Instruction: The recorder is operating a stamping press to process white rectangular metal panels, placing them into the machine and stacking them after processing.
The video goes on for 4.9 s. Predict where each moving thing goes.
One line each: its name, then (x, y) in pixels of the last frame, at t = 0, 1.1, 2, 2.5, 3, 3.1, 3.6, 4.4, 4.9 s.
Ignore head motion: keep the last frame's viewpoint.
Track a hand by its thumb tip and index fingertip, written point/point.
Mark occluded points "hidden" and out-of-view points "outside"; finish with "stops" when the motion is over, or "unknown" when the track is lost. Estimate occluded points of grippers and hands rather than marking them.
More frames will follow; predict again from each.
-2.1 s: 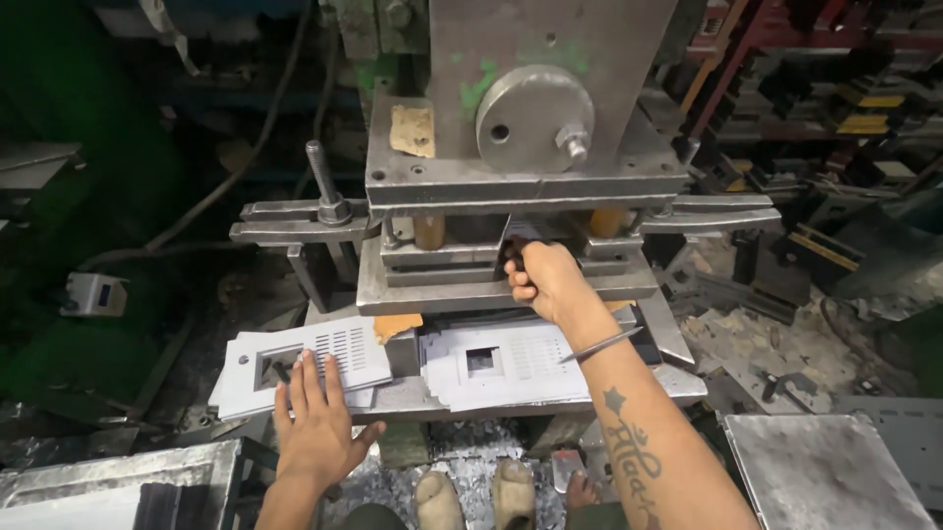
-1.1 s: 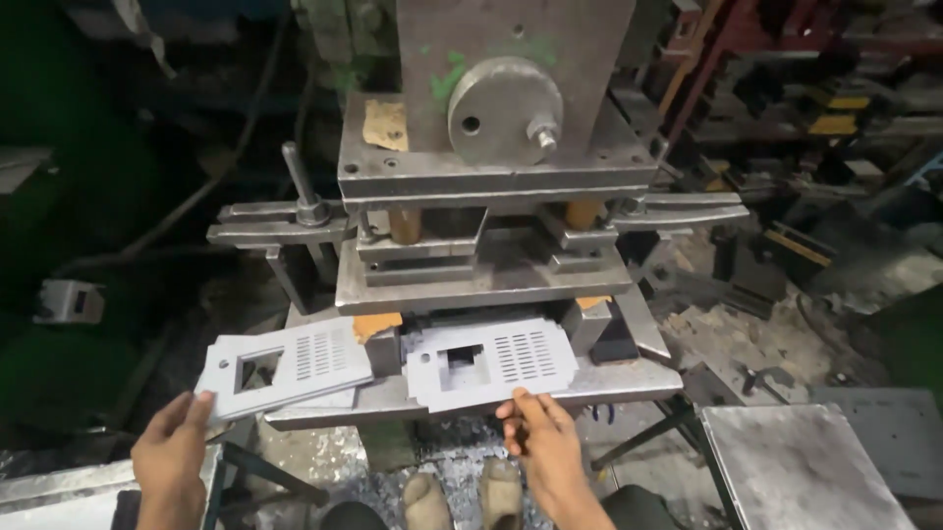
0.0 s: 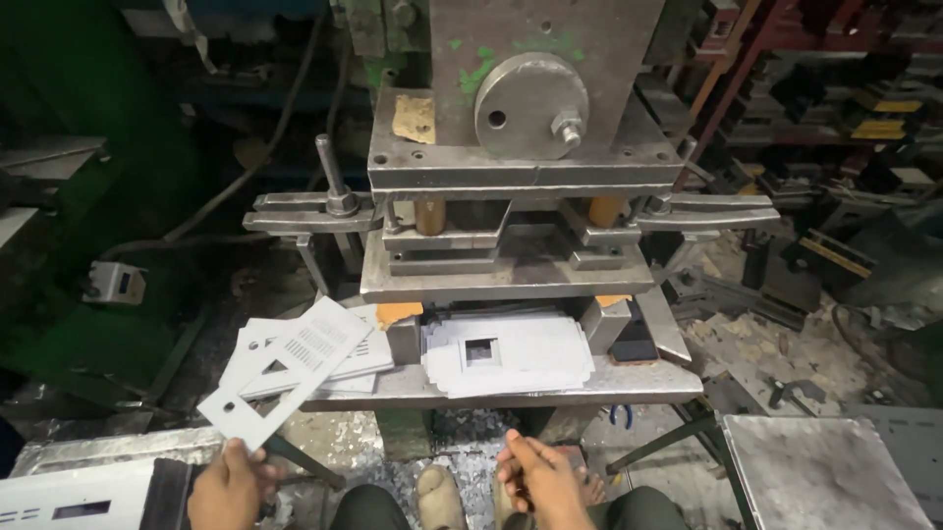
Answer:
white slotted metal panel: (286, 372) (273, 360) (536, 233) (538, 230) (537, 230) (537, 232) (534, 237) (510, 357) (510, 357)
white slotted metal panel: hidden (276, 419) (311, 366) (305, 368) (305, 368) (305, 368) (305, 368) (341, 397) (537, 289)
left hand: (232, 442)/(257, 459) (171, 425)/(199, 414) (339, 362)/(319, 346) (364, 416)/(314, 352) (362, 414)/(314, 350) (361, 414)/(315, 350) (349, 410)/(312, 351) (291, 428)/(328, 379) (357, 376)/(317, 318)
right hand: (515, 436)/(506, 460) (504, 434)/(494, 454) (532, 246)/(520, 253) (541, 250)/(537, 245) (536, 245)/(530, 244) (536, 246)/(531, 245) (537, 235)/(534, 244) (499, 410)/(476, 414) (590, 310)/(573, 307)

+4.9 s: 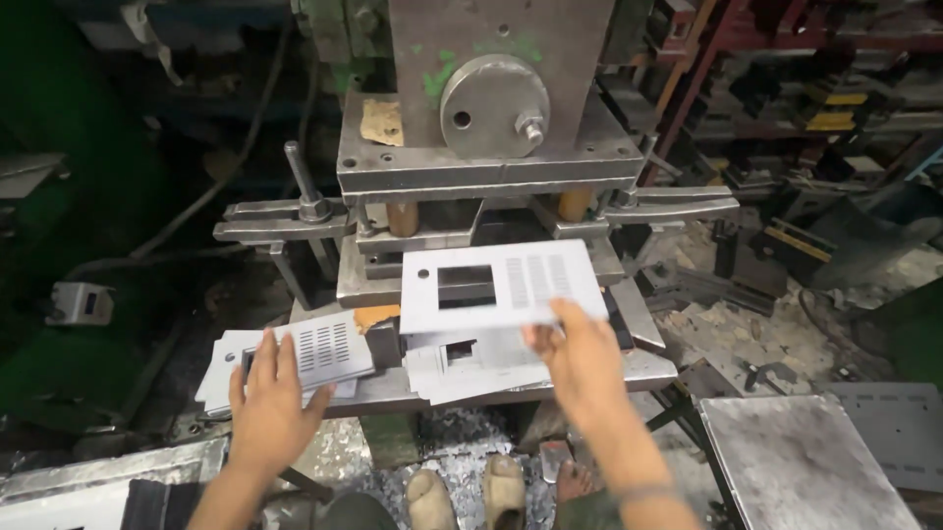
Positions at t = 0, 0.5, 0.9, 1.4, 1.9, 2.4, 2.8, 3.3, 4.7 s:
white slotted metal panel: (502, 287) (506, 229) (498, 230) (495, 230) (492, 239) (492, 334) (479, 361) stops
white slotted metal panel: (290, 358) (290, 358) (290, 358) (290, 358) (290, 358) (283, 363) (279, 370) (256, 381) (498, 284)
left hand: (328, 387)/(284, 331) (338, 421)/(291, 356) (337, 421)/(293, 357) (336, 420)/(291, 356) (334, 422)/(291, 356) (247, 380)/(178, 386) (225, 407)/(219, 428) (210, 443)/(223, 452) (422, 326)/(441, 333)
right hand: (554, 305)/(538, 302) (502, 263)/(488, 265) (505, 242)/(493, 243) (490, 244)/(485, 247) (499, 243)/(488, 241) (522, 366)/(518, 378) (516, 409)/(507, 431) (513, 429)/(506, 450) (511, 332)/(497, 345)

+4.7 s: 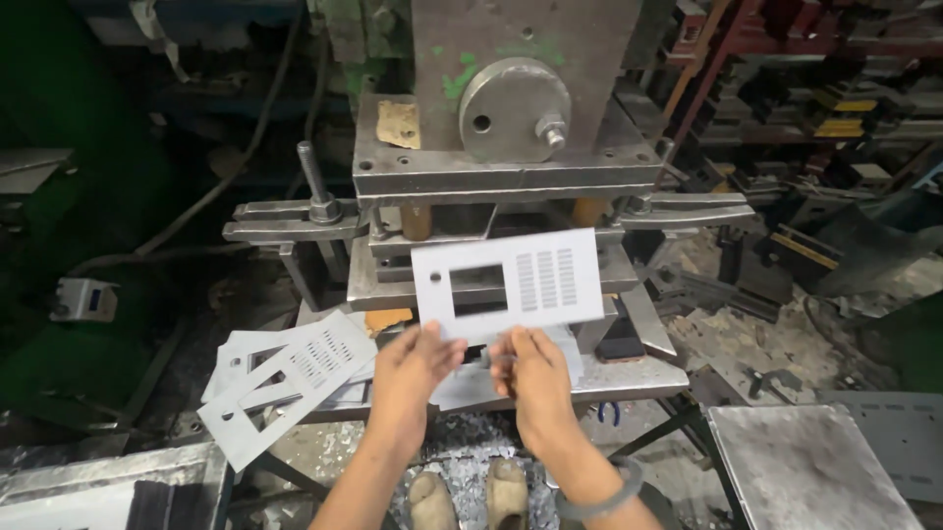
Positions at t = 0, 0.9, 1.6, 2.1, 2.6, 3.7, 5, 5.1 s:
white slotted metal panel: (507, 283) (505, 227) (503, 237) (502, 238) (499, 336) (485, 349) stops
white slotted metal panel: (287, 389) (287, 389) (287, 389) (287, 389) (274, 382) (516, 232) (509, 222) (511, 221)
left hand: (429, 324)/(447, 331) (367, 413)/(319, 352) (369, 421)/(319, 353) (369, 421)/(320, 356) (229, 435)/(232, 444) (343, 323)/(349, 318) (365, 409)/(296, 350) (365, 409)/(296, 350)
right hand: (519, 331)/(504, 344) (507, 237)/(501, 241) (504, 245)/(499, 245) (506, 247)/(498, 247) (529, 377)/(524, 385) (504, 248)/(493, 256) (498, 238)/(501, 246) (499, 239)/(499, 246)

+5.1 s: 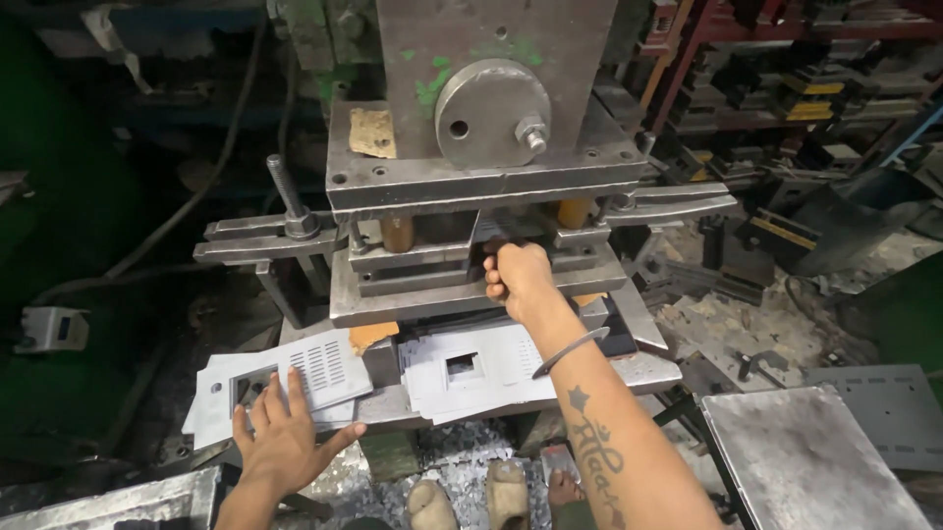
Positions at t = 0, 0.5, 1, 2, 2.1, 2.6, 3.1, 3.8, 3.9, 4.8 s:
white slotted metal panel: (504, 233) (502, 247) (486, 301) (487, 375) stops
white slotted metal panel: (283, 383) (283, 383) (283, 383) (274, 388) (259, 396) (290, 376) (488, 289) (507, 245) stops
left hand: (362, 430)/(287, 372) (363, 430)/(287, 372) (355, 430)/(282, 375) (202, 470)/(204, 467) (208, 480)/(215, 482) (223, 493)/(241, 479) (395, 319)/(413, 326) (351, 436)/(293, 381) (352, 444)/(294, 384) (342, 447)/(293, 385)
right hand: (491, 247)/(491, 254) (497, 251)/(493, 250) (517, 328)/(520, 345) (540, 447)/(526, 466) (537, 452)/(525, 470) (519, 434)/(502, 452) (504, 325)/(486, 319) (505, 259)/(498, 257) (503, 262)/(494, 259) (491, 259)/(486, 263)

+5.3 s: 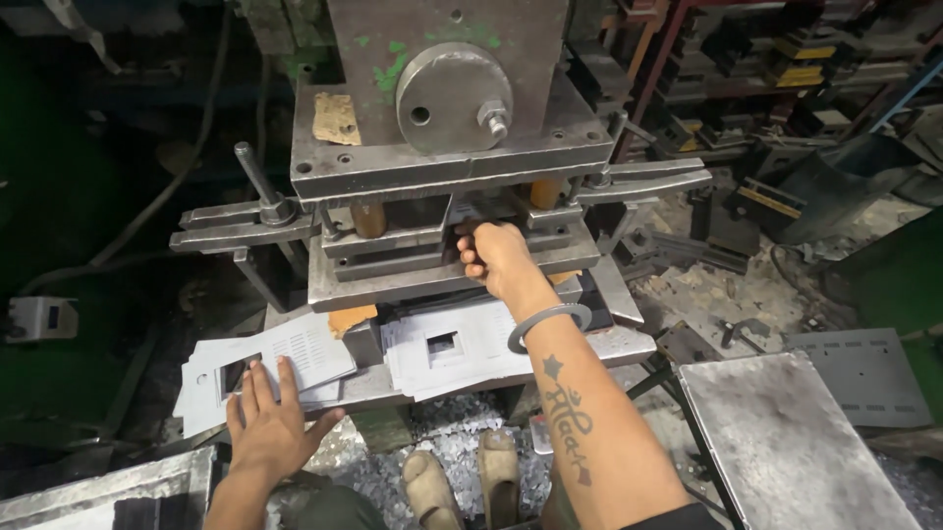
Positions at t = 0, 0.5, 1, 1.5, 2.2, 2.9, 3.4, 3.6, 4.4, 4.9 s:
white slotted metal panel: (477, 221) (476, 231) (469, 319) (464, 344) (464, 344) (464, 344) (464, 344) (464, 344) (464, 344) hidden
white slotted metal panel: (268, 371) (266, 372) (264, 365) (229, 353) (459, 246) (472, 220) (469, 217) (467, 215) (471, 228) (455, 347)
white slotted metal panel: hidden hidden hidden hidden (268, 369) (268, 369) (268, 369) (268, 369) (273, 366) (235, 406)
left hand: (338, 410)/(277, 359) (236, 419)/(182, 452) (191, 406)/(208, 431) (159, 431)/(178, 429) (369, 310)/(383, 304) (371, 412)/(316, 345) (371, 412)/(317, 345) (370, 411)/(316, 343) (357, 410)/(321, 351) (250, 418)/(274, 378)
right hand: (467, 230)/(462, 234) (476, 232)/(465, 230) (510, 344)/(504, 355) (490, 375)/(480, 390) (468, 254)/(457, 257) (466, 229)/(464, 237) (486, 230)/(476, 224) (479, 229)/(471, 227) (484, 224)/(479, 224) (503, 362)/(499, 371)

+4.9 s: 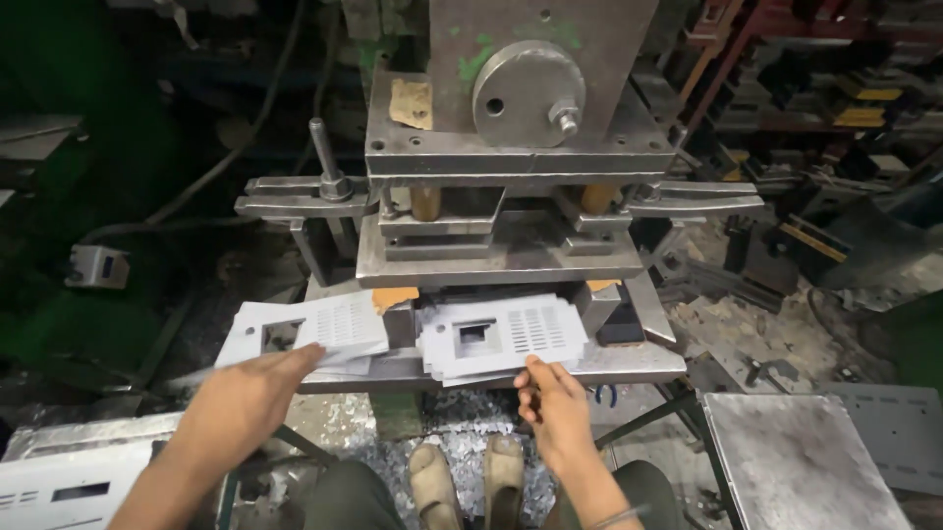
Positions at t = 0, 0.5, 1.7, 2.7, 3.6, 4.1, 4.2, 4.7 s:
white slotted metal panel: (504, 334) (519, 322) (519, 322) (519, 322) (519, 322) hidden hidden hidden
white slotted metal panel: (280, 364) (449, 365) (531, 218) (524, 218) (521, 233) (509, 319) (505, 343) (503, 344)
white slotted metal panel: (305, 327) (305, 327) (305, 327) (305, 327) (305, 327) (308, 359) (305, 375) (279, 338)
left hand: (293, 377)/(318, 343) (450, 419)/(479, 369) (368, 394)/(321, 327) (368, 393)/(319, 326) (366, 391)/(321, 325) (325, 402)/(318, 355) (302, 413)/(313, 369) (269, 376)/(272, 343)
right hand: (536, 363)/(530, 371) (517, 356)/(501, 360) (523, 232)/(512, 226) (517, 230)/(508, 237) (519, 233)/(510, 234) (547, 344)/(538, 370) (540, 367)/(534, 385) (531, 386)/(524, 413)

